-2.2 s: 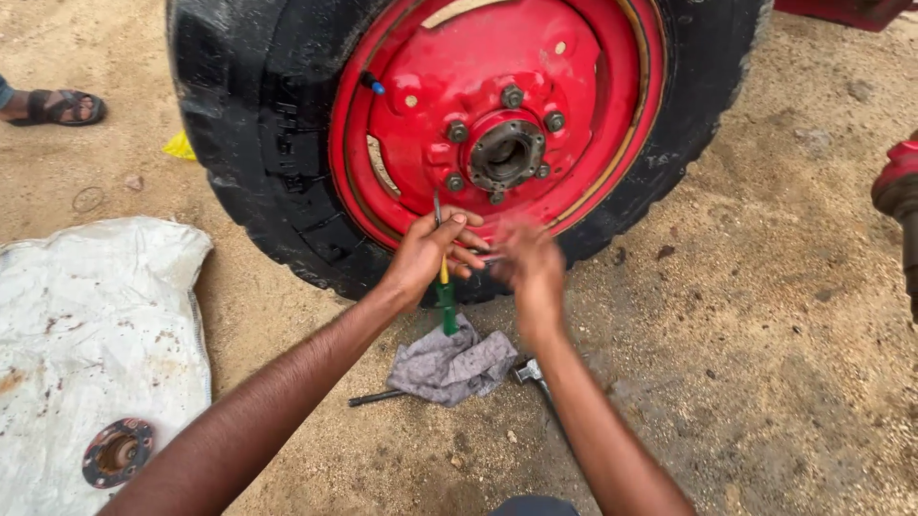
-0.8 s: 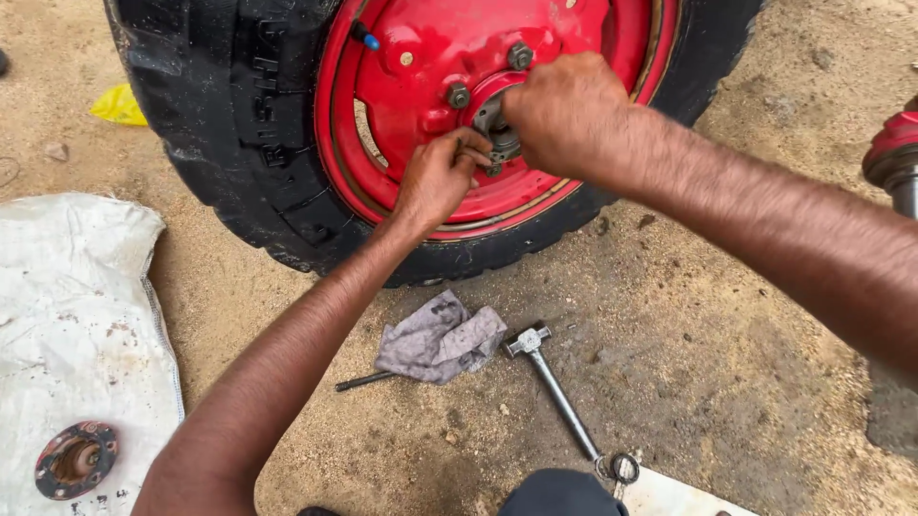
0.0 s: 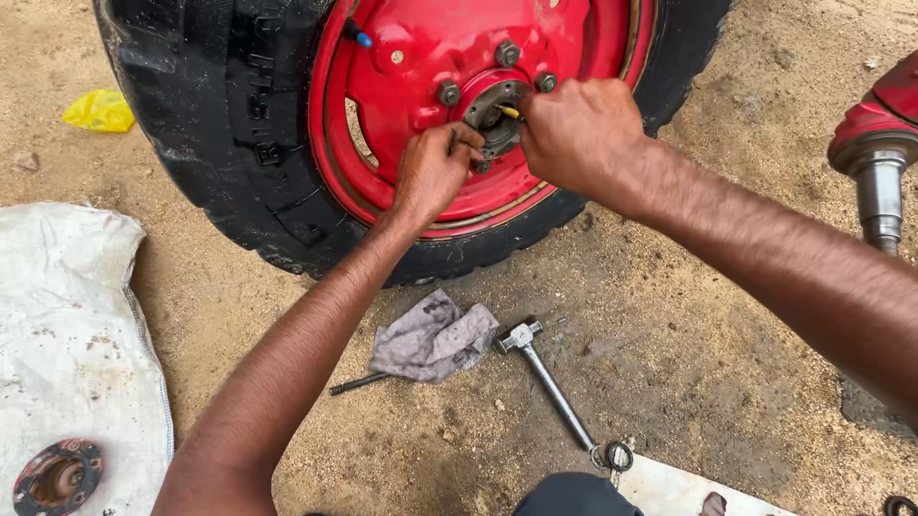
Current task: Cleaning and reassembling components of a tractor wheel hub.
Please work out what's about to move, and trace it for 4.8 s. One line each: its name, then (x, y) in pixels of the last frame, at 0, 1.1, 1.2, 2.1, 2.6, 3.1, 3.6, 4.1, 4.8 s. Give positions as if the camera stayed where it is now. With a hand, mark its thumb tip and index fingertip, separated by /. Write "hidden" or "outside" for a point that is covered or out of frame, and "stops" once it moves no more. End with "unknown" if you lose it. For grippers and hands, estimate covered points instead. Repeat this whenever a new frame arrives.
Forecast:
screwdriver with green handle and yellow shaft: (512, 113) (513, 94) (518, 97) (560, 119) (578, 129) (657, 102) (611, 114) (602, 112) (547, 145)
left hand: (459, 143)/(478, 141) (506, 156)/(522, 163) (503, 159)/(518, 162) (500, 195)/(507, 193) (465, 132)/(486, 132) (448, 123)/(466, 142) (446, 114)/(463, 138) (451, 116)/(467, 139) (461, 109)/(471, 139)
right hand: (526, 125)/(541, 118) (509, 154)/(544, 128) (509, 153)/(529, 126) (533, 153)/(531, 130) (552, 154)/(548, 135) (567, 140)/(560, 118) (533, 160)/(528, 134) (544, 153)/(541, 135) (506, 171)/(502, 154)

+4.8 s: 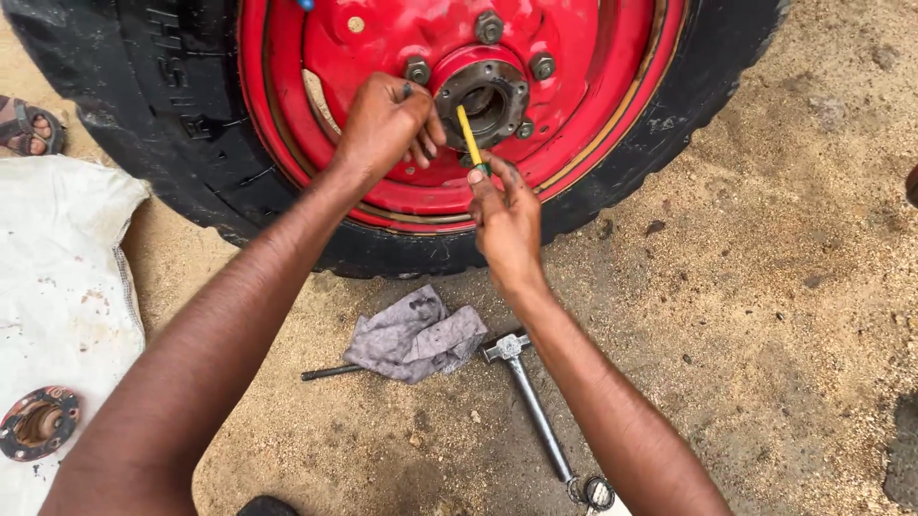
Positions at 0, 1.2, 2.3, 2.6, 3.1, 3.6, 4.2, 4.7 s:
screwdriver with green handle and yellow shaft: (475, 153) (463, 170) (484, 368) (633, 367) (682, 438) outside stops
grey cloth rag: (415, 337) (415, 337) (436, 337) (412, 275) (438, 322) (510, 326) (542, 237) (461, 304)
left hand: (424, 96)/(434, 133) (419, 103)/(433, 133) (454, 324)/(457, 314) (409, 250)/(407, 254) (458, 247)/(460, 252) (520, 261)/(558, 258) (516, 340)/(530, 248) (487, 226)/(519, 229)
right hand: (473, 175)/(478, 153) (481, 169)/(480, 160) (499, 384)/(497, 360) (635, 389)/(639, 377) (665, 453)/(684, 455) (518, 370)/(545, 335) (544, 230)/(547, 232) (468, 267)/(482, 255)

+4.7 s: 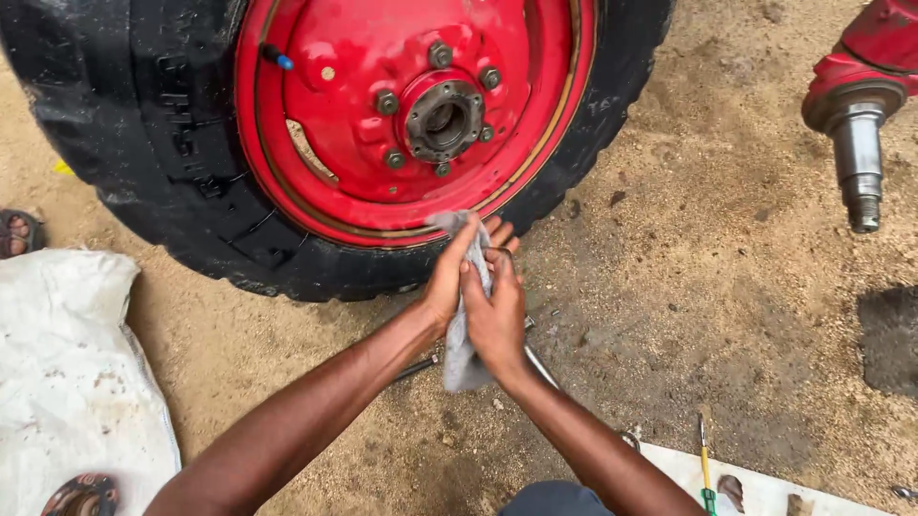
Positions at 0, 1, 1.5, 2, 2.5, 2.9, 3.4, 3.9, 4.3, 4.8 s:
grey cloth rag: (468, 301) (473, 213) (449, 213) (467, 200) (499, 174) (472, 225) (437, 193) (482, 252) (456, 259) (461, 238)
left hand: (476, 226)/(502, 226) (485, 223)/(468, 190) (444, 209)/(438, 182) (421, 218)/(445, 211) (406, 220)/(418, 215) (425, 224)/(437, 220) (426, 234)/(444, 236) (446, 236)/(458, 227) (454, 206)/(471, 198) (457, 201)/(465, 196)
right hand: (468, 266)/(476, 253) (474, 270)/(476, 213) (480, 314)/(449, 262) (501, 164)/(510, 140) (501, 165)/(496, 157) (484, 196)/(482, 171) (450, 153)/(450, 137) (525, 253)/(505, 211) (504, 228)/(499, 206) (497, 202)/(486, 194)

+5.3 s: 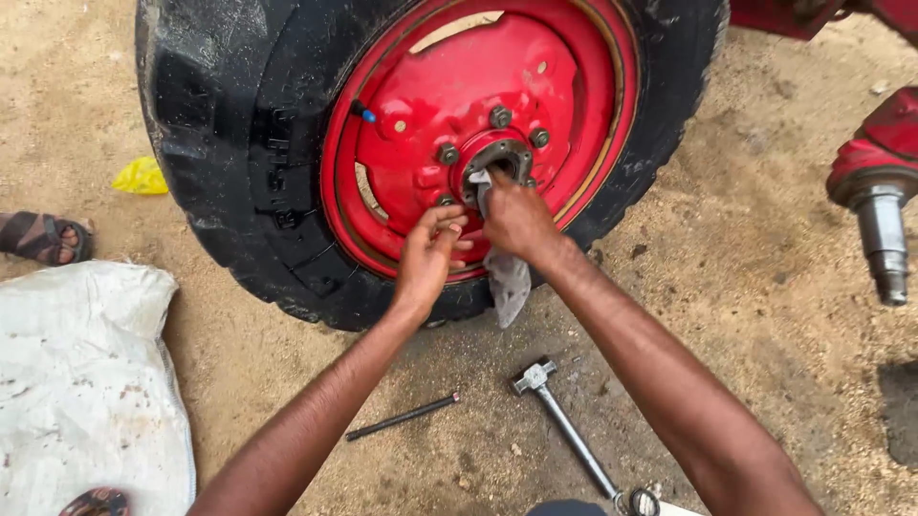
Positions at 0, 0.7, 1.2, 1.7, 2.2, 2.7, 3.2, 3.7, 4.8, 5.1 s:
grey cloth rag: (503, 265) (504, 265) (485, 261) (533, 178) (499, 214) (484, 222) (506, 219) (605, 295) (509, 304) (527, 314)
left hand: (455, 223)/(460, 208) (506, 237)/(508, 244) (552, 287)/(551, 261) (461, 135)/(472, 115) (485, 112)/(497, 94) (486, 123)/(499, 107) (472, 122)/(490, 105) (488, 122)/(505, 113) (546, 254)/(538, 246) (505, 268)/(507, 270)
right hand: (494, 213)/(494, 195) (593, 248)/(573, 244) (530, 266)/(513, 262) (494, 196)/(493, 181) (485, 203)/(481, 199) (500, 215)/(494, 201) (525, 209)/(511, 196) (606, 279)/(593, 271) (541, 325)/(544, 315) (577, 286)/(566, 292)

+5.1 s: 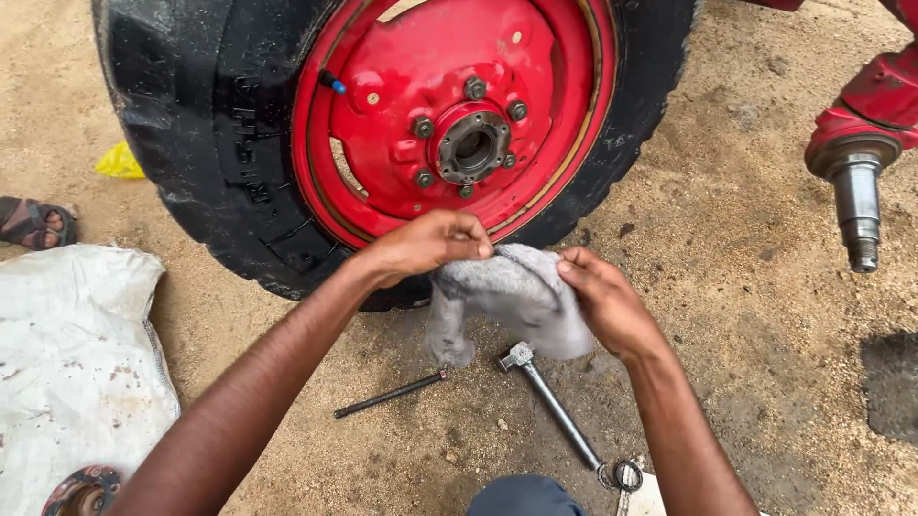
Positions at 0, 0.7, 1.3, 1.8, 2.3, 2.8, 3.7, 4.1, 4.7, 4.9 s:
grey cloth rag: (506, 295) (484, 274) (497, 201) (426, 225) (451, 202) (439, 213) (444, 236) (445, 193) (460, 192) (490, 250)
left hand: (484, 250)/(487, 252) (451, 203)/(451, 197) (427, 165)/(432, 174) (418, 164)/(426, 175) (425, 173)/(431, 183) (422, 174)/(418, 189) (422, 171)/(432, 183) (419, 177)/(425, 185) (418, 173)/(429, 181) (409, 167)/(422, 177)
right hand: (556, 266)/(545, 272) (536, 200)/(510, 187) (493, 197)/(480, 171) (472, 164)/(450, 170) (502, 152)/(495, 146) (472, 158)/(452, 160) (476, 195)/(466, 192) (484, 155)/(493, 163) (499, 176)/(510, 191) (536, 221)/(509, 209)

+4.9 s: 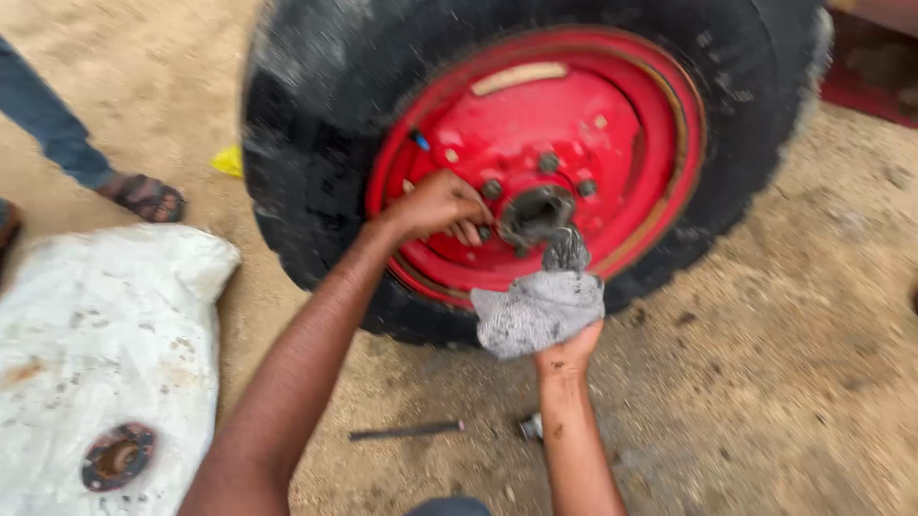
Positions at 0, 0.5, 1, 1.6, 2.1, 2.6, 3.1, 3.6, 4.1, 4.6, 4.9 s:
grey cloth rag: (539, 305) (609, 361) (625, 348) (604, 315) (506, 382) (549, 364) (519, 278) (505, 271) (493, 270) (523, 271) (524, 281)
left hand: (479, 213)/(489, 224) (563, 320)/(570, 311) (562, 305)/(557, 300) (548, 273)/(552, 269) (596, 362)/(599, 354) (544, 303)/(527, 293) (486, 190)/(489, 186) (490, 175)/(494, 180) (494, 170)/(493, 184) (486, 171)/(487, 182) (485, 169)/(486, 182)
right hand: (591, 287)/(567, 270) (679, 331)/(641, 308) (652, 322)/(636, 310) (657, 357)/(654, 325) (586, 383)/(586, 314) (573, 356)/(555, 332) (521, 252)/(531, 235) (525, 228)/(527, 215) (547, 217)/(555, 217) (549, 255)/(540, 225) (537, 253)/(536, 239)

